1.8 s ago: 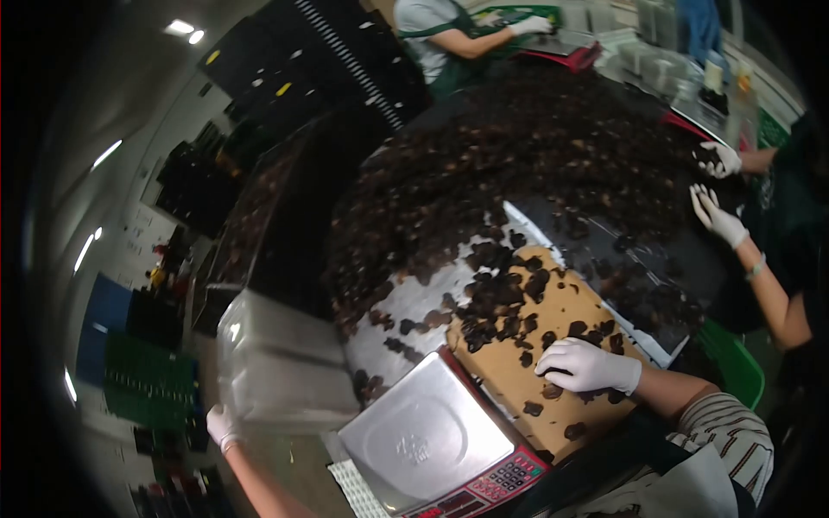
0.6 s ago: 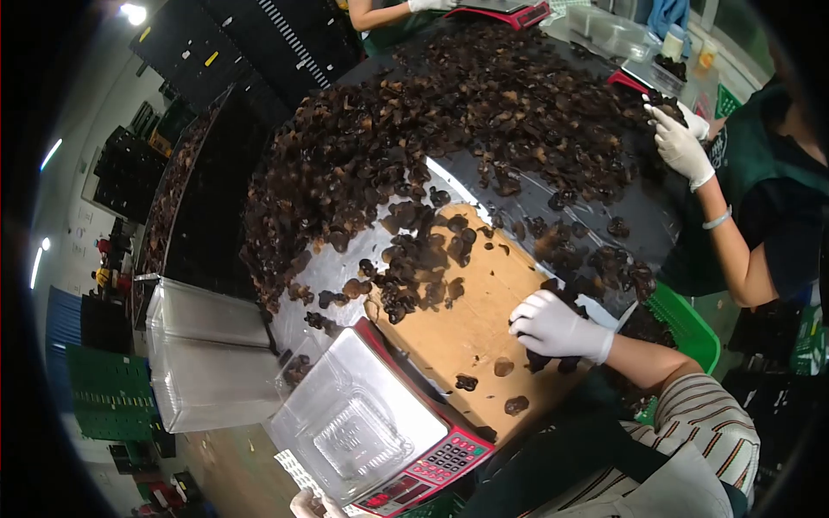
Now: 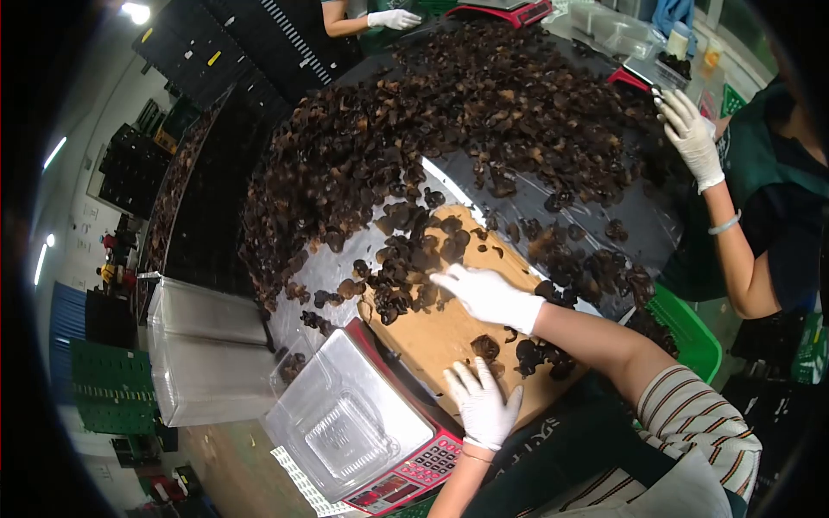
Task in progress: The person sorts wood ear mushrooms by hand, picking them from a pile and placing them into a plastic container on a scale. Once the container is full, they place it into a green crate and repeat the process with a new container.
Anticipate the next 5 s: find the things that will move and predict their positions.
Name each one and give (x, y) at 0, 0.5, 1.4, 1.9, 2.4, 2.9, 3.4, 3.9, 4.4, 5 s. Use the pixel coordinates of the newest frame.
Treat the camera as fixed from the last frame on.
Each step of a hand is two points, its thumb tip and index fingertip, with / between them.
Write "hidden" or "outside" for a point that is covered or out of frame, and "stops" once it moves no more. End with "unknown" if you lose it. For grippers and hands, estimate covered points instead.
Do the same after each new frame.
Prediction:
handful of dark wood ear mushrooms: (484, 347) (491, 357) (479, 355) (463, 359) (465, 367) (458, 381) (470, 361) (469, 379) (452, 376) (460, 385)
left hand: (516, 388)/(474, 358) (502, 369)/(473, 344) (465, 366)/(468, 351) (459, 369)/(454, 358) (468, 375)/(453, 371) (470, 377)/(451, 369) (480, 364)/(468, 347) (485, 371)/(472, 351) (463, 369)/(446, 360) (475, 376)/(461, 367)
right hand: (457, 297)/(445, 287) (486, 341)/(487, 344) (474, 342)/(467, 347) (466, 362)/(470, 350) (485, 316)/(482, 320) (461, 307)/(441, 296) (482, 353)/(461, 342) (488, 333)/(464, 312) (457, 294)/(447, 282) (441, 304)/(432, 292)

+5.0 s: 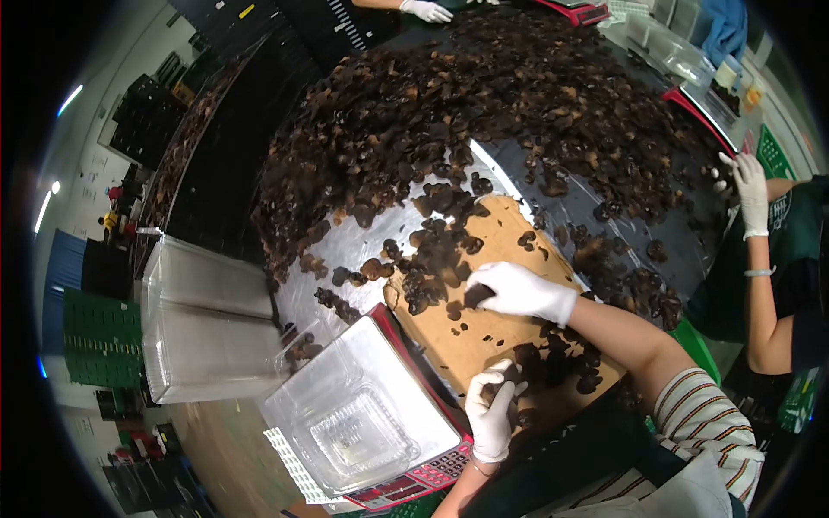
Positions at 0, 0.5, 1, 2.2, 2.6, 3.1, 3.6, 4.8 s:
handful of dark wood ear mushrooms: (494, 391) (499, 375) (490, 388) (476, 425) (348, 442) stops
left hand: (510, 384)/(499, 373) (504, 379)/(502, 364) (499, 386)/(494, 374) (503, 431)/(475, 415) (368, 446)/(335, 433) (363, 469)/(336, 462) (526, 366)/(519, 333) (484, 321)/(475, 292)
right hand: (481, 301)/(472, 288) (522, 378)/(502, 355) (529, 370)/(511, 364) (517, 452)/(480, 393) (448, 271)/(444, 243) (513, 334)/(487, 328) (527, 298)/(520, 287) (492, 253)/(480, 245)

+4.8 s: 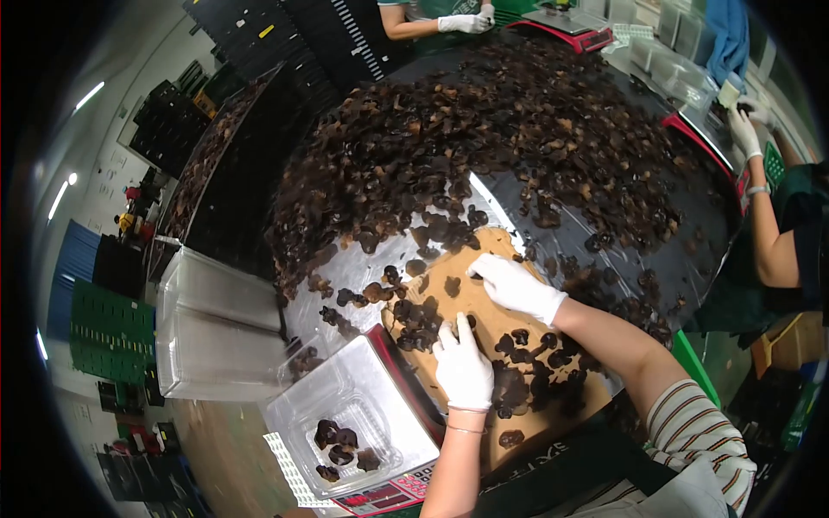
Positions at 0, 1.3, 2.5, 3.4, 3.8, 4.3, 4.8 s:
handful of dark wood ear mushrooms: hidden (499, 426) (483, 411) (327, 470) (326, 457) (330, 455) (331, 447)
left hand: (470, 345)/(462, 318) (512, 427)/(509, 414) (479, 402)/(474, 386) (330, 468)/(306, 460) (304, 459)/(293, 450) (301, 463)/(289, 455) (315, 451)/(301, 441)
right hand: (482, 282)/(472, 275) (442, 323)/(446, 326) (440, 351)/(432, 341) (368, 432)/(359, 412) (336, 389)/(325, 377) (469, 345)/(470, 344) (421, 345)/(418, 339)

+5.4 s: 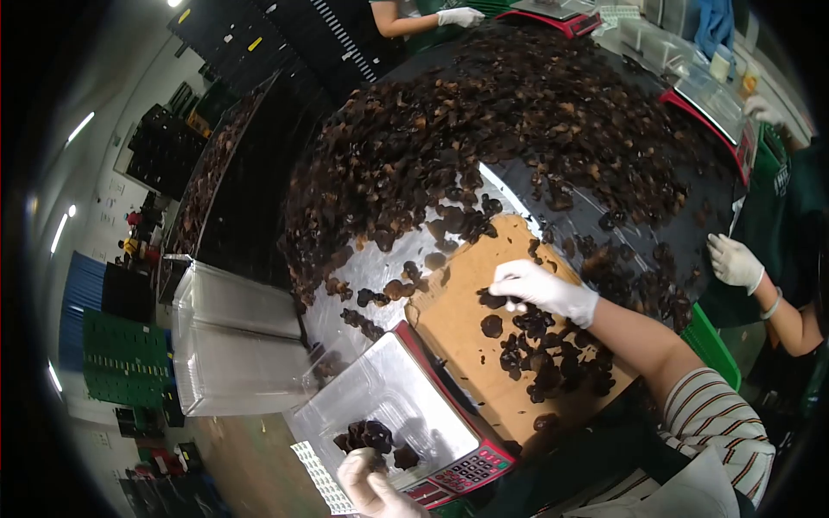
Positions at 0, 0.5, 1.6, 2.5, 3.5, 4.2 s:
handful of dark wood ear mushrooms: hidden hidden (529, 365) (548, 364) (525, 380) (516, 383)
left hand: (375, 467)/(359, 455) (530, 375)/(512, 343) (532, 363)/(528, 350) (563, 377)/(538, 342) (540, 379)/(529, 351) (535, 375)/(522, 355)
right hand: (493, 290)/(493, 296) (540, 348)/(545, 353) (575, 348)/(570, 330) (558, 361)/(558, 342) (572, 303)/(570, 278) (573, 309)/(557, 289)

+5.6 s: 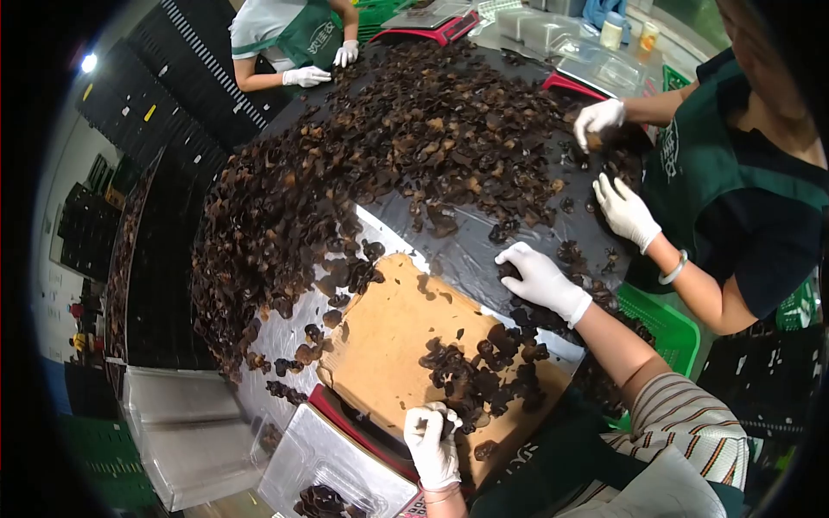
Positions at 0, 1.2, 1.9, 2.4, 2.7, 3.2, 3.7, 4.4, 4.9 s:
handful of dark wood ear mushrooms: (434, 425) (442, 413) (434, 421) (458, 403) (447, 421) (445, 420) (449, 429) (457, 410) (466, 404)
left hand: (432, 411)/(433, 415) (458, 399)/(446, 388) (446, 405)/(438, 397) (469, 403)/(460, 389) (459, 408)/(456, 403) (448, 408)/(449, 398) (444, 408)/(450, 413) (469, 403)/(461, 390) (481, 404)/(467, 380)
right hand: (508, 280)/(503, 264) (481, 394)/(447, 368) (513, 277)/(502, 269) (472, 393)/(457, 368) (513, 315)/(510, 297) (514, 290)/(501, 272) (518, 319)/(510, 314) (537, 323)/(529, 314) (506, 362)/(494, 360)

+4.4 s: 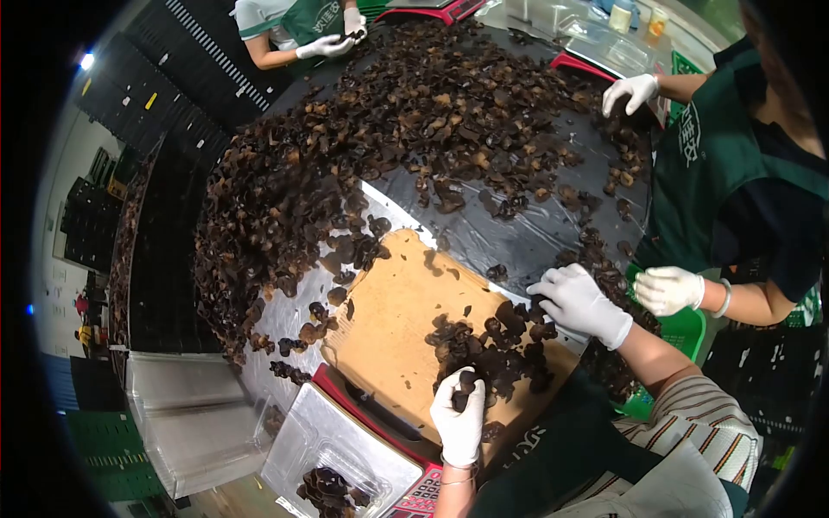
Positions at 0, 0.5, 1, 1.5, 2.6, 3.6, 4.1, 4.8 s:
handful of dark wood ear mushrooms: (464, 390) (473, 384) (457, 388) (460, 387) (332, 492) stops
small heap of dark mushroom scraps: (495, 352) (495, 352) (495, 352) (495, 352) (490, 373) (626, 363) (626, 363) hidden
left hand: (476, 383)/(468, 369) (488, 384)/(474, 358) (472, 382)/(449, 367) (473, 388)/(455, 361) (494, 455)/(469, 419) (569, 392)/(574, 357) (494, 380)/(494, 369) (529, 388)/(511, 349)
right hand: (546, 301)/(537, 292) (515, 339)/(502, 337) (497, 272)/(490, 263) (475, 385)/(456, 364) (454, 336)/(447, 328) (599, 318)/(606, 315) (584, 306)/(580, 297) (545, 334)/(532, 318)

